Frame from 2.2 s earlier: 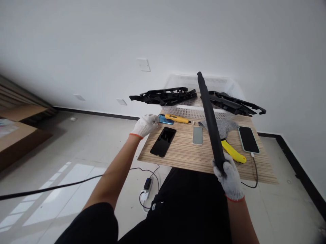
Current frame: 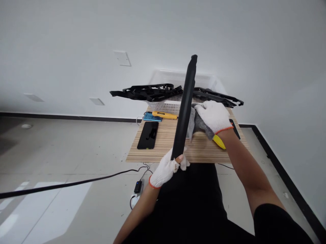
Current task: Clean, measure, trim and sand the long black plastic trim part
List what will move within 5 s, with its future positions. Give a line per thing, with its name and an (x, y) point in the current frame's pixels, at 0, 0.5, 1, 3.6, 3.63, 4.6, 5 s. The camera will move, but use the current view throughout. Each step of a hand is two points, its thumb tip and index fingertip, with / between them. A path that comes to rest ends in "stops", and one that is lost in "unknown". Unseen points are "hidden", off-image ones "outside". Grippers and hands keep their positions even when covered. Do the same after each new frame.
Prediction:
long black plastic trim part: (184, 114) (186, 121) hidden (190, 119) (190, 119) (187, 128) (188, 123)
gray cleaning cloth: (201, 123) (201, 99) (186, 121) (191, 125) (191, 124) (195, 97) (196, 91)
right hand: (198, 105)/(199, 110) (202, 76)/(202, 89) (177, 136)/(175, 130) (177, 132)/(181, 126) (178, 131)/(182, 125) (183, 102)/(185, 95) (185, 91)/(186, 88)

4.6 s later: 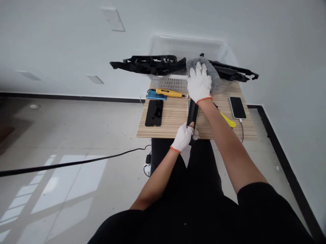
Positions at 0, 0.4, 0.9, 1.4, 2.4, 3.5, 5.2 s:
long black plastic trim part: (194, 106) (194, 100) (193, 96) (190, 100) (194, 95) (193, 97) (192, 107)
gray cleaning cloth: (203, 70) (205, 64) (197, 62) (189, 61) (193, 90) (191, 96) (196, 66)
right hand: (189, 76)/(191, 69) (191, 63)/(192, 60) unknown

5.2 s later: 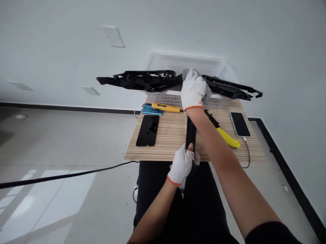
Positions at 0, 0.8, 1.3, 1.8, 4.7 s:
long black plastic trim part: (191, 126) (190, 120) (166, 132) (124, 152) (173, 195)
gray cleaning cloth: (196, 82) (196, 106) (191, 144) (193, 158) (249, 201)
left hand: (192, 143)/(192, 154) (190, 150)/(191, 153) unknown
right hand: (187, 82)/(190, 71) (179, 126)/(186, 111) (200, 146)/(201, 131) (200, 160)/(199, 139) (251, 178)/(224, 177)

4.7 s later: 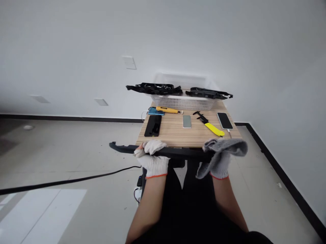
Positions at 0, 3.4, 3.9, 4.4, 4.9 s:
long black plastic trim part: (174, 152) (175, 150) (168, 146) (169, 145) (172, 140)
gray cleaning cloth: (222, 152) (208, 145) (198, 144) (195, 143) (209, 142)
left hand: (141, 145)/(144, 149) (183, 144)/(182, 150) (172, 142)/(173, 147) (176, 138)/(177, 145) (176, 133)/(179, 139)
right hand: (221, 137)/(207, 143) (199, 151)/(202, 141) (191, 149)/(195, 135) (189, 147)/(194, 135) (211, 147)/(219, 133)

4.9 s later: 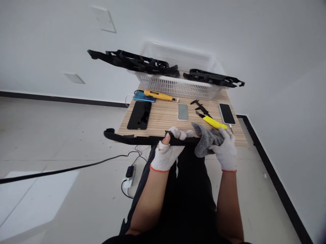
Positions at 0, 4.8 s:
long black plastic trim part: (162, 141) (176, 142)
gray cleaning cloth: (208, 139) (235, 142)
left hand: (168, 133)/(172, 138) (154, 130)/(159, 137)
right hand: (209, 144)/(220, 128) (245, 146)/(240, 131)

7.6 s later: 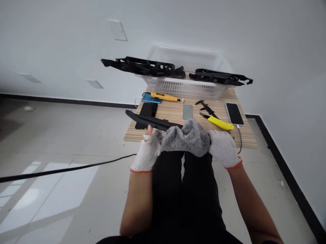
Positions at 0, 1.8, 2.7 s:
long black plastic trim part: (176, 129) (164, 131) (167, 138)
gray cleaning cloth: hidden (132, 131) (168, 142)
right hand: (207, 139)/(207, 137) (207, 138)/(208, 128) (189, 150)/(191, 134)

